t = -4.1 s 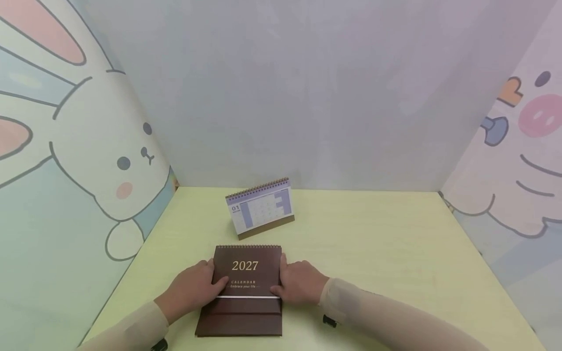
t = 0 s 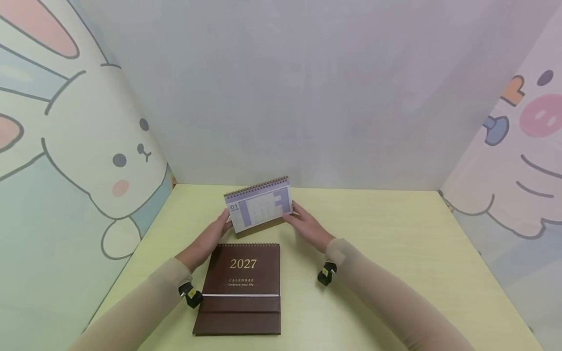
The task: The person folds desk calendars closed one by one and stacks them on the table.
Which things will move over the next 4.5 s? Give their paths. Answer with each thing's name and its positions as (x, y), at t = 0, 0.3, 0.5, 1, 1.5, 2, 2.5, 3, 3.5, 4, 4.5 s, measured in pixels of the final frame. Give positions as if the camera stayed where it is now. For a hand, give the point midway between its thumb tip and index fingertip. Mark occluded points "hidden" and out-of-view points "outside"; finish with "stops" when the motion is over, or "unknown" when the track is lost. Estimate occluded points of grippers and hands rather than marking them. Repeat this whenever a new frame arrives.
left hand: (230, 209) (232, 210) (228, 207) (224, 204) (224, 202) (223, 200) (223, 202) (224, 201) (224, 196) (220, 191) (220, 187)

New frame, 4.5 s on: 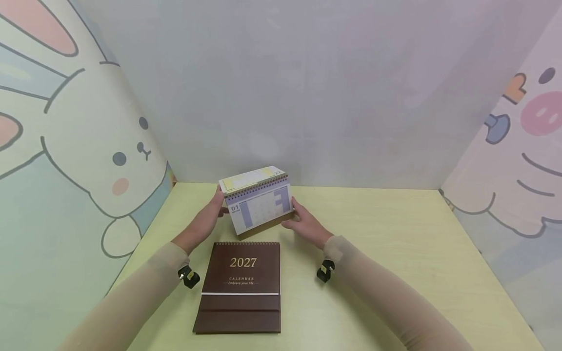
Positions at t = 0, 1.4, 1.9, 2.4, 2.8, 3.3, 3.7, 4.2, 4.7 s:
left hand: (220, 186) (215, 177) (218, 178) (215, 176) stops

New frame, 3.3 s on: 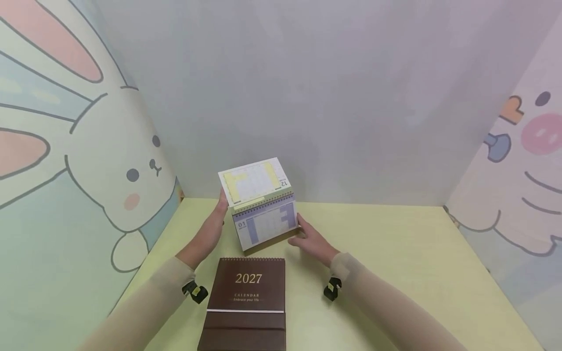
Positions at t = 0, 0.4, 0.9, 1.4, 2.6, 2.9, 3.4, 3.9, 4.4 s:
left hand: (223, 188) (223, 188) (223, 188) (224, 187) (223, 191) (223, 193) (224, 195) (223, 201) (224, 205)
right hand: (293, 227) (294, 228) (294, 223) (297, 219) stops

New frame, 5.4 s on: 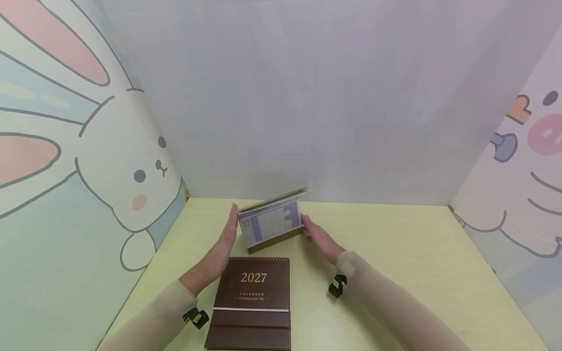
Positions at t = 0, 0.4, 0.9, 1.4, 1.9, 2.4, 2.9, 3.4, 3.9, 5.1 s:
left hand: (232, 214) (232, 216) (234, 219) (234, 223) (237, 225) (236, 227) (235, 226) (233, 226) (246, 217) (249, 220)

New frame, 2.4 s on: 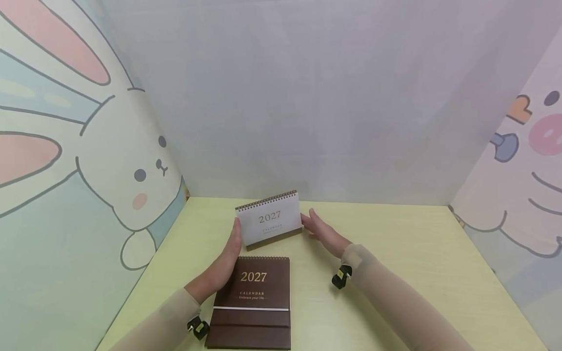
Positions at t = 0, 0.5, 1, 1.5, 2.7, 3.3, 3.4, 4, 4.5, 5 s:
white spiral desk calendar with tan base: (270, 220) (269, 221) (270, 220) (270, 219) (271, 220) (270, 214) (270, 213) (274, 214) (277, 213) (284, 216)
left hand: (236, 227) (236, 226) (233, 225) (246, 217) (249, 220) (248, 213) (249, 213) (252, 212) (255, 210) (261, 210)
right hand: (304, 212) (303, 213) (300, 215) (295, 218) (296, 221) (298, 215) (299, 214) (304, 211) (308, 209) (313, 211)

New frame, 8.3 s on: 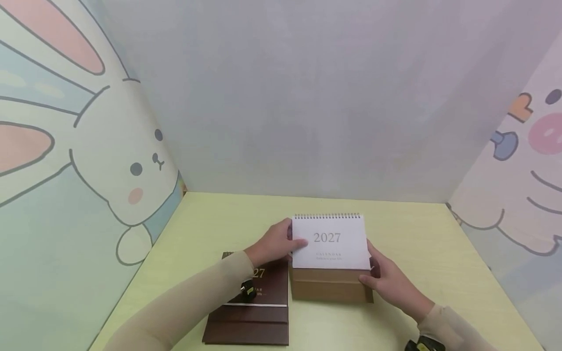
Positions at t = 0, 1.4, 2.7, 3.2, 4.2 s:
right hand: (364, 260) (352, 266) (357, 264) (359, 264) (356, 258)

